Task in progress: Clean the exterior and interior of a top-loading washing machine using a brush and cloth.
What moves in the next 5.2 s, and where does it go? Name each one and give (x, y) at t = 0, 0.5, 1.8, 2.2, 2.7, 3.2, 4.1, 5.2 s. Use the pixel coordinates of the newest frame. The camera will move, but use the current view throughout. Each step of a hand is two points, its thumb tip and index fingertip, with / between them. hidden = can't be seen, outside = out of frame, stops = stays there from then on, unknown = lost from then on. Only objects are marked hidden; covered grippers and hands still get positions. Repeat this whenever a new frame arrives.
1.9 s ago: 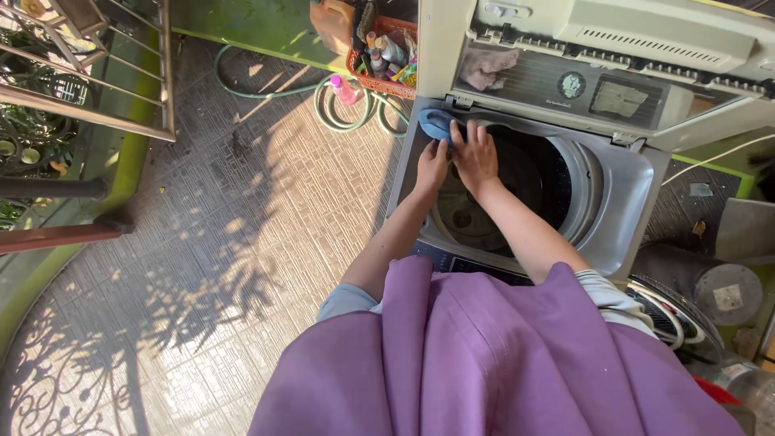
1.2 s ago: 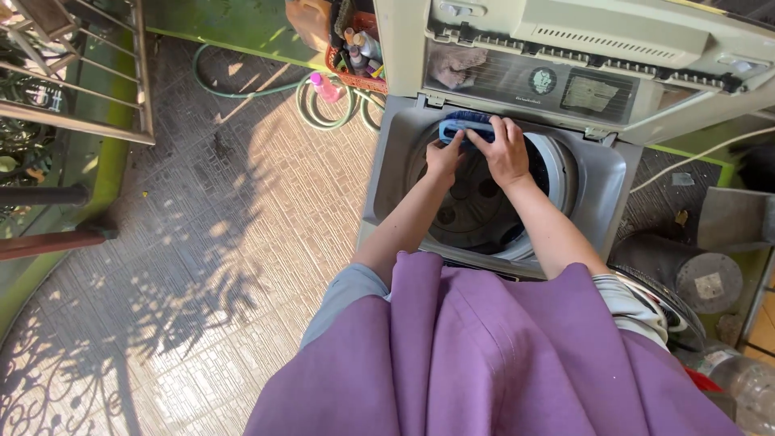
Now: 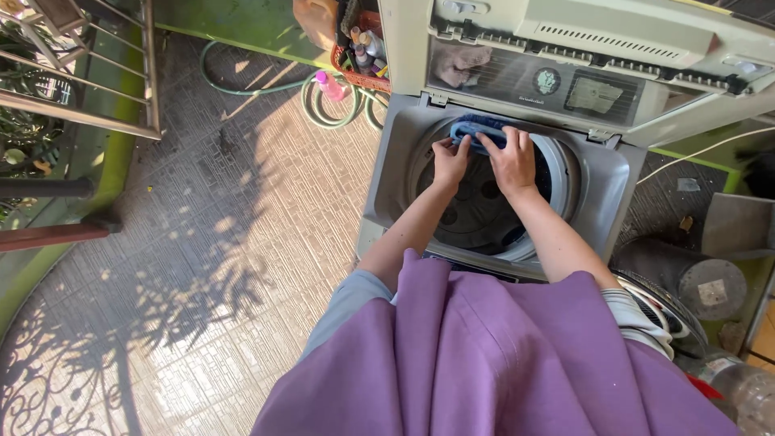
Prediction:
blue scrub brush: (480, 133) (434, 147) (396, 150) (393, 206) (397, 203) (390, 217) (361, 259) (383, 211)
left hand: (464, 138)/(448, 138) (435, 145)/(420, 141) (404, 154)/(398, 154) (389, 178)/(381, 161) (384, 201)/(389, 182) (380, 219)/(378, 199) (355, 264)/(350, 247) (365, 208)/(363, 189)
right hand: (490, 149)/(474, 131) (436, 165)/(437, 133) (398, 179)/(402, 143) (394, 219)/(393, 183) (401, 224)/(399, 193) (401, 243)/(393, 207) (380, 278)/(364, 249) (390, 231)/(376, 198)

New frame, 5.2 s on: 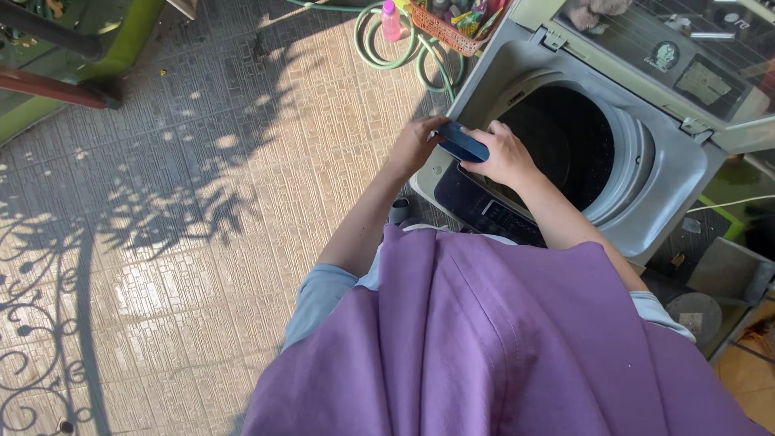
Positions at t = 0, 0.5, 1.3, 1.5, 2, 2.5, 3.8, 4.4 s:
blue scrub brush: (460, 143) (497, 169) (502, 180) (496, 166) (487, 147) (498, 124) (505, 112) (486, 147)
left hand: (440, 136)/(447, 114) (474, 170)/(490, 139) (503, 185)/(507, 158) (497, 184)/(505, 154) (478, 165)/(500, 138) (497, 139)/(513, 126) (502, 133)/(520, 122) (490, 157)/(499, 145)
right hand: (461, 165)/(459, 126) (488, 187)/(496, 158) (505, 196)/(508, 170) (500, 193)/(507, 167) (480, 172)/(499, 148) (483, 145)/(508, 127) (485, 134)/(511, 120) (478, 168)/(499, 148)

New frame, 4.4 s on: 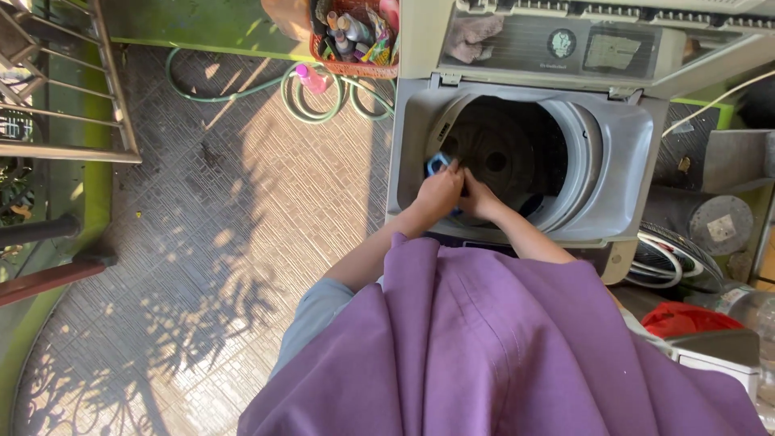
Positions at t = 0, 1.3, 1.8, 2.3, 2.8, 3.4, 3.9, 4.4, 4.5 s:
blue scrub brush: (446, 178) (430, 119) (420, 121) (416, 144) (412, 173) (417, 166) (419, 146) (448, 140) (441, 154)
left hand: (454, 187)/(457, 171) (444, 145)/(449, 124) (434, 152)/(442, 125) (427, 172)/(435, 143) (423, 185)/(426, 154) (414, 180)/(421, 150) (420, 158)/(436, 131) (442, 158)/(461, 138) (440, 165)/(458, 146)
right hand: (448, 201)/(458, 170) (420, 157)/(431, 132) (415, 159)/(427, 125) (420, 171)/(429, 135) (426, 190)/(427, 151) (423, 187)/(428, 156) (420, 171)/(437, 142) (431, 166)/(456, 147) (430, 174)/(455, 148)

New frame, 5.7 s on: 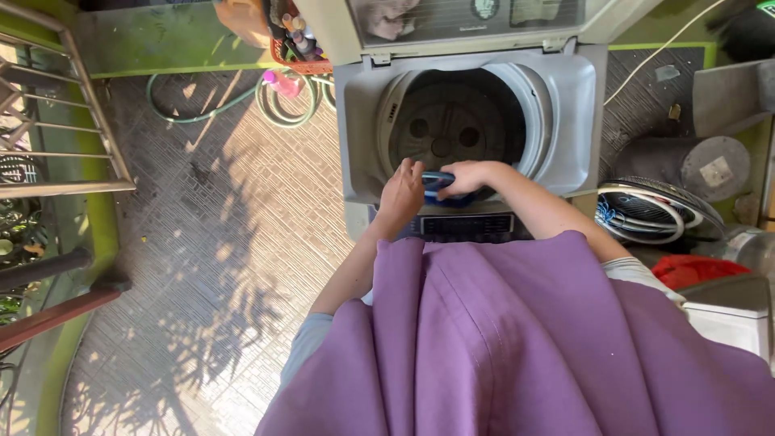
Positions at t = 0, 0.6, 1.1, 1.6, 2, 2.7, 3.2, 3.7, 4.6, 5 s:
blue scrub brush: (436, 185) (523, 170) (552, 117) (552, 111) (556, 109) (549, 94) (583, 108) (589, 138) (614, 168) (595, 176)
left hand: (418, 185)/(422, 173) (509, 170)/(507, 164) (542, 139)/(535, 115) (548, 113)/(540, 114) (550, 117)/(543, 116) (545, 108)/(536, 107) (575, 121)/(567, 116) (585, 139)/(572, 134) (606, 167)/(606, 144) (584, 174)/(587, 156)
right hand: (440, 203)/(441, 183) (528, 182)/(541, 162) (564, 129)/(568, 100) (555, 138)/(574, 93) (550, 148)/(575, 96) (552, 139)/(573, 85) (573, 150)/(600, 90) (586, 169)/(605, 110) (628, 185)/(625, 145) (609, 190)/(604, 160)

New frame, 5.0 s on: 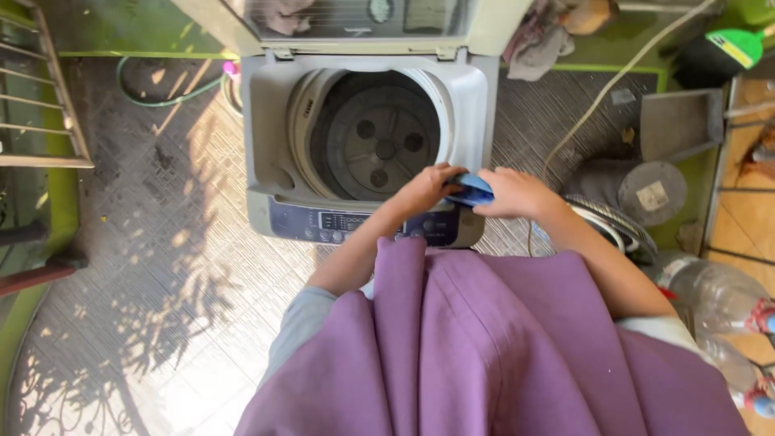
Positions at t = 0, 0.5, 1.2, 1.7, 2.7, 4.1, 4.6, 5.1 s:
blue scrub brush: (470, 189) (467, 198) (343, 250) (293, 246) (245, 252) (290, 253) (333, 259) (393, 270)
left hand: (460, 186)/(465, 168) (447, 203)/(456, 181) (338, 255)/(344, 240) (293, 256)/(288, 237) (253, 261)/(217, 241) (289, 248)/(290, 243) (328, 250)/(327, 245) (385, 263)/(380, 257)
right hand: (478, 204)/(480, 174) (467, 225)/(471, 188) (358, 268)/(348, 239) (310, 259)/(291, 235) (266, 265)/(242, 241) (291, 274)/(266, 266) (327, 280)/(309, 271) (393, 286)/(379, 278)

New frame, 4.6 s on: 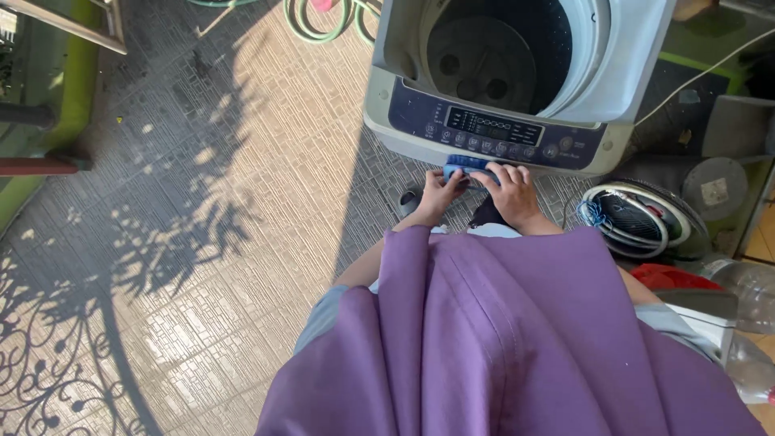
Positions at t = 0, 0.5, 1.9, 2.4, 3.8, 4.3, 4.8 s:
blue scrub brush: (470, 172) (530, 194) (663, 174) (671, 142) (664, 91) (639, 125) (635, 102)
left hand: (453, 168)/(441, 168) (510, 192)/(496, 189) (670, 212)/(678, 174) (666, 191)/(691, 148) (677, 117)/(696, 94) (661, 145)/(677, 125) (667, 126)/(687, 99)
right hand: (481, 183)/(465, 170) (545, 202)/(537, 190) (641, 190)/(669, 164) (653, 164)/(682, 135) (653, 102)/(636, 96) (605, 141)/(609, 132) (600, 125)/(598, 117)

